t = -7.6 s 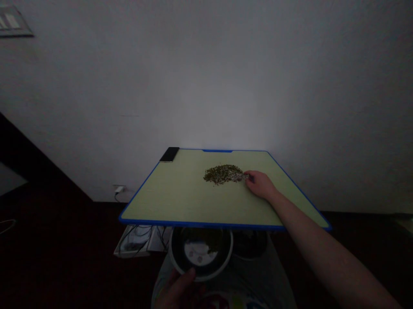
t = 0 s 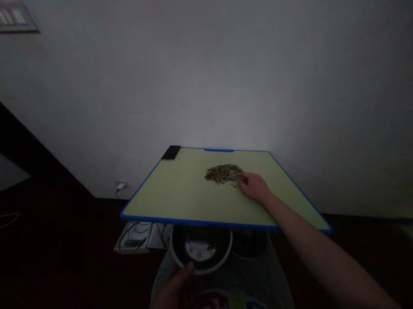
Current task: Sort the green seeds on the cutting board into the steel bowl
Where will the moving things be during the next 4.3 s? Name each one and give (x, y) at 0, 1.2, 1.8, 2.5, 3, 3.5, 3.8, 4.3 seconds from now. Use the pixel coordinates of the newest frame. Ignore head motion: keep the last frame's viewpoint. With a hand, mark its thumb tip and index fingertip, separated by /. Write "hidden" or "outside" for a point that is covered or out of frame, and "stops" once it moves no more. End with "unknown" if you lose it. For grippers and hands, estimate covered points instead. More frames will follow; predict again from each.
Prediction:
small clear plastic scraper: (237, 178) (237, 178) (236, 177) (236, 177) (235, 178) (232, 178) (230, 181) (229, 181)

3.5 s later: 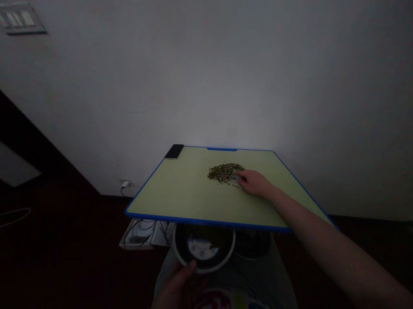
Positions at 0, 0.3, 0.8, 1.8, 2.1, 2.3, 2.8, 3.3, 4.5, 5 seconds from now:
small clear plastic scraper: (235, 178) (233, 180) (232, 180) (230, 180) (228, 179) (228, 180) (227, 181) (226, 184) (232, 191) (228, 190)
right hand: (239, 180)/(235, 175) (237, 180)/(234, 175) (236, 179)/(234, 177) (233, 181)/(231, 176) (232, 180)/(229, 176) (231, 180)/(228, 175) (231, 181)/(227, 175) (231, 183)/(227, 177) (232, 188)/(236, 189) (229, 187)/(231, 187)

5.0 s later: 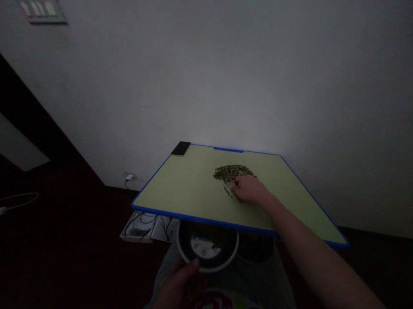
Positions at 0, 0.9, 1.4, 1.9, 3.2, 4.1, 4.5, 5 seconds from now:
small clear plastic scraper: (233, 191) (225, 181) (226, 190) (225, 200) (205, 219) (230, 197) (234, 187) (230, 195)
small batch of green seeds: (228, 192) (228, 192) (228, 197) (225, 207) hidden hidden hidden hidden
right hand: (233, 188)/(236, 188) (228, 182)/(226, 179) (228, 190)/(226, 188) (226, 199)/(227, 197) (209, 222)/(208, 217) (231, 198)/(229, 192) (241, 189)/(233, 183) (237, 197)/(231, 191)

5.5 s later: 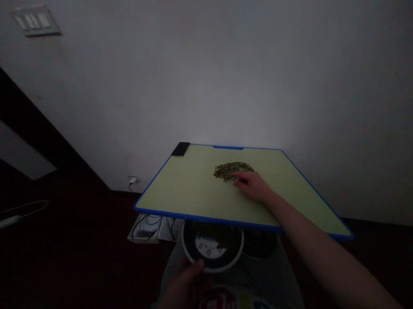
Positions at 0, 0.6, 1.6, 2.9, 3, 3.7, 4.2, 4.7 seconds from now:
small clear plastic scraper: (230, 178) (230, 183) (233, 178) (234, 177) (233, 178) (240, 178) (241, 180) (246, 174)
right hand: (235, 182)/(230, 176) (235, 184)/(230, 179) (237, 181)/(233, 175) (238, 180)/(234, 175) (238, 181)/(233, 176) (245, 181)/(241, 177) (246, 179)/(242, 174) (247, 177)/(244, 173)

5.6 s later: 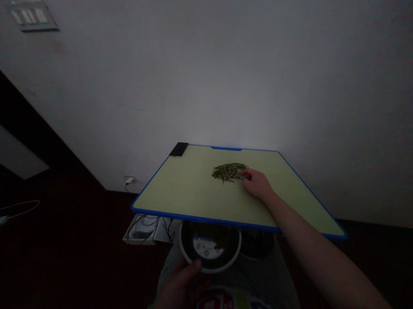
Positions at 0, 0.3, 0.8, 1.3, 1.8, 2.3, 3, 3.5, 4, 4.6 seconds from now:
small clear plastic scraper: (240, 176) (240, 177) (240, 176) (239, 175) (237, 179) (237, 179) (236, 183) (236, 177) (236, 183) (237, 179)

